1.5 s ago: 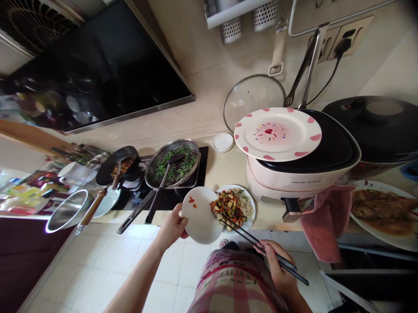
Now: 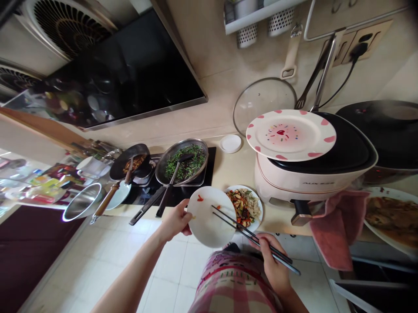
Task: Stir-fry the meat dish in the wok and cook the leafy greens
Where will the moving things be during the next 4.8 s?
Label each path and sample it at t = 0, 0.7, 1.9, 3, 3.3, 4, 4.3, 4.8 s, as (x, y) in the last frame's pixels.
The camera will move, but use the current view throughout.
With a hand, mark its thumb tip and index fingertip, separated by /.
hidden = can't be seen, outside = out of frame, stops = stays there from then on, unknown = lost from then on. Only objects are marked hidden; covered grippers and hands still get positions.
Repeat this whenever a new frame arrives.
small white dish: (212, 217) (218, 224) (214, 217) (219, 224) (220, 226) (210, 225) (207, 224) (224, 186)
pair of black chopsticks: (256, 239) (249, 239) (274, 249) (249, 238) (262, 239) (270, 256) (279, 263) (292, 250)
left hand: (193, 216)/(195, 206) (200, 217)/(202, 207) (198, 213)/(198, 202) (199, 218)/(204, 207) (201, 218)/(206, 208) (190, 217)/(195, 205) (186, 217)/(191, 205) (209, 195)/(209, 187)
right hand: (265, 239)/(260, 239) (259, 242)/(255, 238) (287, 250)/(281, 249) (263, 240)/(258, 240) (275, 243)/(270, 242) (292, 255)/(286, 255) (287, 253)/(282, 253) (295, 249)/(290, 241)

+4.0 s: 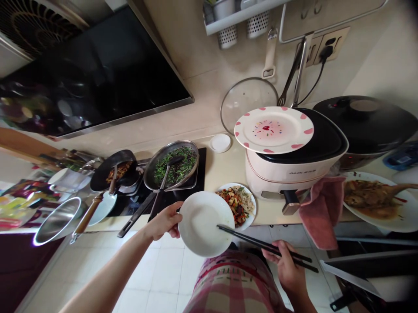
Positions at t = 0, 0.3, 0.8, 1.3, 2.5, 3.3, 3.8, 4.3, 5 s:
small white dish: (206, 224) (203, 224) (218, 185) (223, 170) (227, 165) stops
pair of black chopsticks: (266, 247) (275, 252) (284, 237) (262, 230) (254, 206) (230, 192) (224, 167) stops
left hand: (185, 219)/(189, 207) (181, 220)/(185, 207) (203, 195)/(202, 187) (214, 178)/(213, 174) (208, 199)/(206, 200) (209, 208)/(212, 214) unknown
right hand: (285, 242)/(280, 243) (281, 241)/(277, 242) (288, 236)/(283, 230) (264, 232)/(257, 226) (255, 207)/(251, 208) (231, 192)/(226, 187) (223, 173)/(224, 173) (229, 169)/(226, 165) (161, 207)/(151, 206)

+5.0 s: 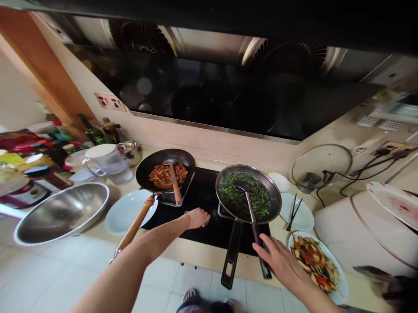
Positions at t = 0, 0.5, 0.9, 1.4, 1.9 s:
black spatula with steel shaft: (253, 218) (273, 230) (302, 209) (344, 241) (308, 235)
left hand: (207, 224)/(210, 221) (228, 242)/(235, 253) (247, 253)/(245, 255) (247, 254)/(245, 255) (246, 232)/(244, 241)
right hand: (282, 254)/(256, 244) (307, 266)/(289, 253) (325, 232)/(318, 226) (393, 298)/(397, 292) (365, 298)/(350, 280)

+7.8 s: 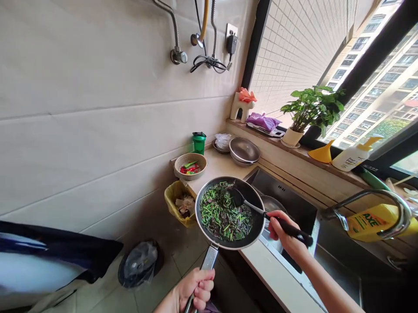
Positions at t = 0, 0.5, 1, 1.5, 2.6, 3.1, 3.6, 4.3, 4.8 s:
steel-rimmed frying pan: (230, 213) (234, 207) (249, 202) (262, 201) (278, 197) (274, 197) (275, 195) (278, 193) (282, 197)
black spatula with steel shaft: (265, 214) (245, 223) (295, 230) (333, 233) (299, 221) (321, 229) (298, 212) (308, 216) (308, 219)
leafy greens: (225, 214) (232, 207) (258, 199) (283, 201) hidden hidden hidden (328, 221) (328, 221)
left hand: (214, 270)/(206, 280) (213, 258)/(206, 266) (235, 247)/(231, 252) (252, 236)/(246, 238) (270, 229)/(261, 226) (266, 230)/(256, 228) (266, 231)/(257, 231) (267, 229)/(257, 227) (271, 234)/(260, 234)
right hand: (270, 217)/(268, 216) (257, 253)/(255, 256) (309, 251)/(298, 248) (339, 251)/(335, 246) (304, 241)/(299, 237) (328, 247)/(318, 236) (304, 231)/(299, 220) (326, 237)/(311, 222) (319, 239)/(316, 226)

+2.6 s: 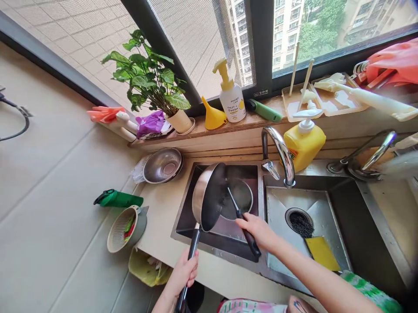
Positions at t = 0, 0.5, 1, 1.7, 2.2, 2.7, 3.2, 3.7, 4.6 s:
steel-rimmed frying pan: (210, 197) (207, 199) (202, 202) (203, 196) (206, 200) (198, 200) (200, 203) (197, 199) (204, 200)
black spatula with steel shaft: (236, 209) (246, 214) (228, 203) (244, 193) (236, 207) (243, 194) (249, 197) (251, 196) (255, 202)
left hand: (204, 254)/(197, 256) (202, 256)/(198, 258) (191, 273)/(192, 270) (193, 266)/(192, 264) (194, 275)/(194, 272) (186, 279)/(186, 276) (192, 280)/(192, 277) (190, 276)/(190, 272) (197, 274)/(196, 270)
right hand: (246, 229)/(240, 230) (255, 234)/(245, 225) (238, 224)/(234, 209) (267, 203)/(249, 197) (255, 219)/(245, 209) (261, 204)/(248, 196) (268, 206)/(256, 198) (271, 204)/(258, 196) (279, 208)/(259, 201)

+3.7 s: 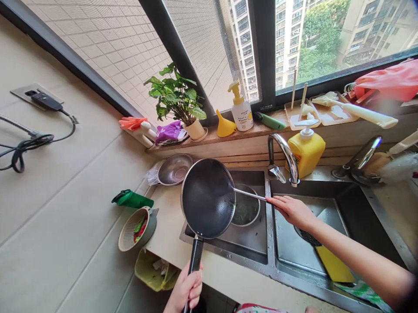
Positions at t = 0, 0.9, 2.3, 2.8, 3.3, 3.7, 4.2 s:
steel-rimmed frying pan: (208, 198) (214, 200) hidden hidden (197, 230) (191, 231) (196, 227)
black spatula with steel shaft: (258, 197) (262, 204) (315, 194) (293, 209) (241, 213) (252, 233) (257, 226)
right hand: (278, 205)/(265, 197) (285, 209)/(266, 203) (354, 220)/(384, 230) (322, 227)/(317, 221) (259, 228)/(260, 226) (269, 244)/(265, 238) (275, 232)/(269, 225)

